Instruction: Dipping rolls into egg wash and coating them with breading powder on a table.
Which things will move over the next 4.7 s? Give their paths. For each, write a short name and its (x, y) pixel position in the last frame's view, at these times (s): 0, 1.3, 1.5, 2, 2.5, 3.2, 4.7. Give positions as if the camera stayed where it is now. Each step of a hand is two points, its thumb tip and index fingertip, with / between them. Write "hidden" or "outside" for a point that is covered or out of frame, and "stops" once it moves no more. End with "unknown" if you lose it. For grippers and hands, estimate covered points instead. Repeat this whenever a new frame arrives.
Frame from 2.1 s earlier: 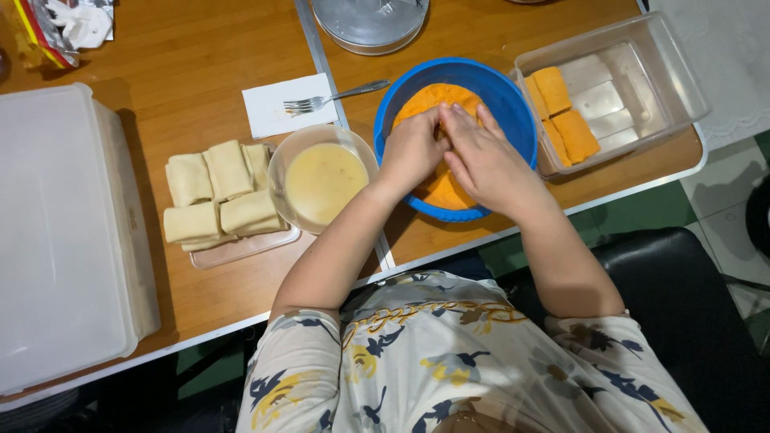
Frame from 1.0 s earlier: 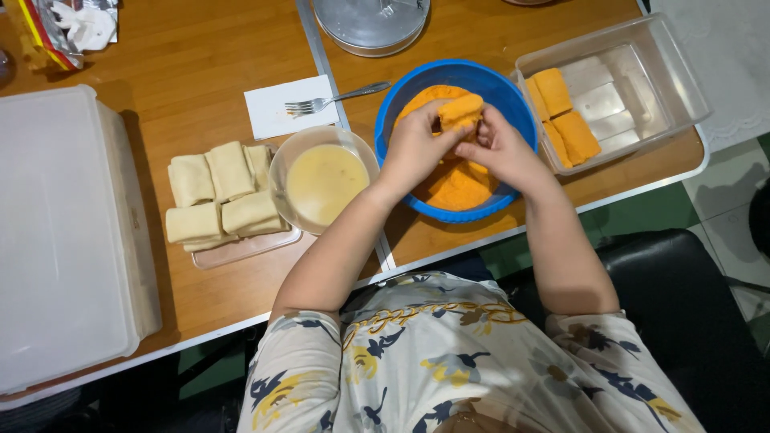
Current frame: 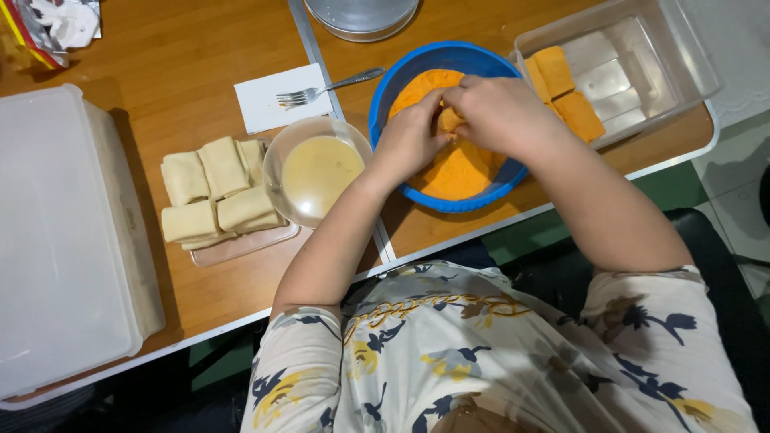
orange breaded roll: (450, 118) (459, 113) (456, 110) (462, 106) (462, 106) (463, 106) (445, 110)
left hand: (452, 137)/(448, 93) (456, 129)/(446, 116) (461, 116)/(460, 103) (463, 108)/(470, 96) (461, 106)/(468, 98) (462, 106)/(469, 100) (417, 83)/(444, 85)
right hand: (461, 132)/(451, 103) (484, 77)/(474, 70) (494, 86)/(482, 77) (489, 96)/(495, 72) (491, 104)/(505, 62) (482, 114)/(495, 65) (472, 164)/(472, 146)

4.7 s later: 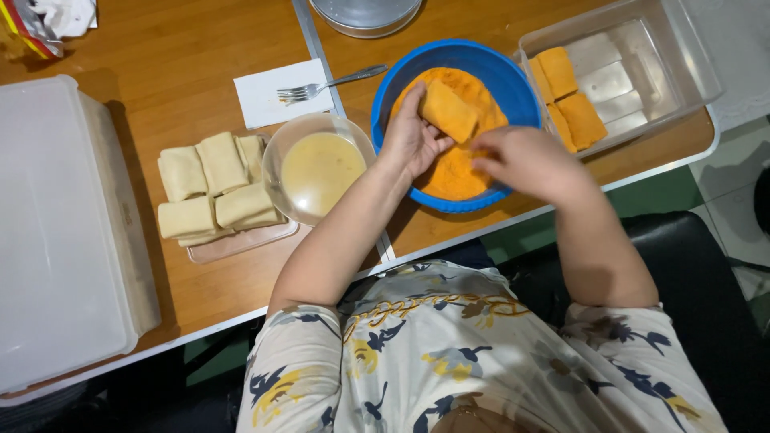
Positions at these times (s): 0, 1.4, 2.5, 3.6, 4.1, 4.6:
right hand: (475, 166)/(475, 147) (460, 119)/(446, 89) (462, 166)/(464, 108) (444, 162)/(441, 108) (502, 109)/(514, 68) (474, 109)/(465, 109)

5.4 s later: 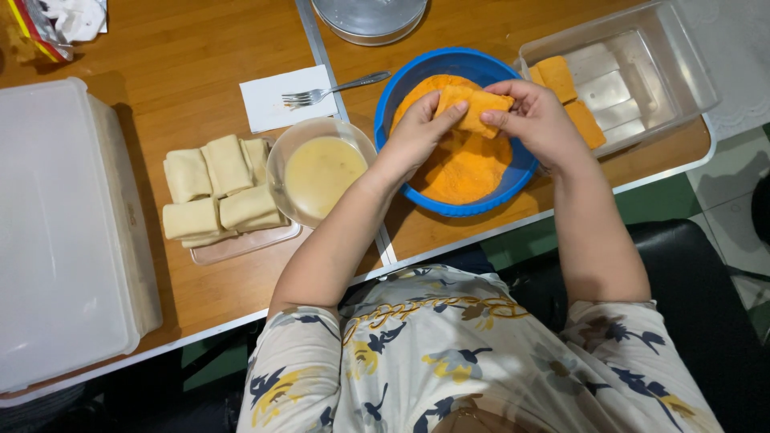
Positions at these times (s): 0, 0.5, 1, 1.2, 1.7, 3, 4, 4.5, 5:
orange breaded roll: (473, 111) (475, 106) (478, 110) (480, 109) (475, 113) (479, 122) (636, 58) (628, 81) (607, 85)
left hand: (464, 104)/(473, 102) (471, 113)/(473, 98) (466, 116)/(468, 98) (466, 115)/(467, 96) (458, 101)/(463, 96) (461, 117)/(467, 103) (629, 39)/(625, 53) (615, 60)/(610, 70) (613, 46)/(612, 58)
right hand: (483, 117)/(481, 97) (486, 118)/(482, 93) (489, 120)/(489, 93) (492, 117)/(489, 89) (496, 108)/(487, 97) (496, 128)/(490, 100) (661, 65)/(656, 55) (645, 78)/(645, 72) (618, 84)/(618, 84)

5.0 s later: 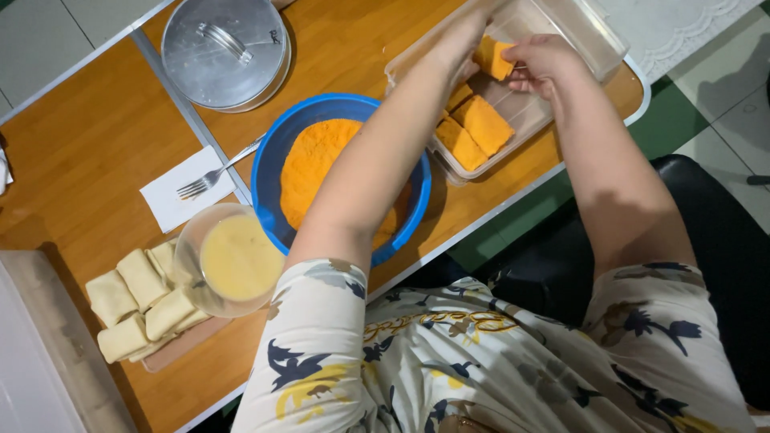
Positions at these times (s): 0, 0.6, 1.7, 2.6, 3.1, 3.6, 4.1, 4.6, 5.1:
orange breaded roll: (493, 57) (489, 55) (429, 64) (429, 64) (459, 44) (458, 48) (466, 44) stops
left hand: (492, 10)/(500, 20) outside (326, 199)/(331, 185) (324, 202)/(319, 196) (324, 205)/(316, 199) stops
right hand: (504, 52)/(507, 50) (504, 59)/(506, 43) (360, 159)/(357, 150) (455, 64)/(430, 55) (520, 70)/(482, 42) (507, 69)/(476, 39) (504, 51)/(473, 16) (503, 56)/(474, 8) (505, 60)/(504, 20)

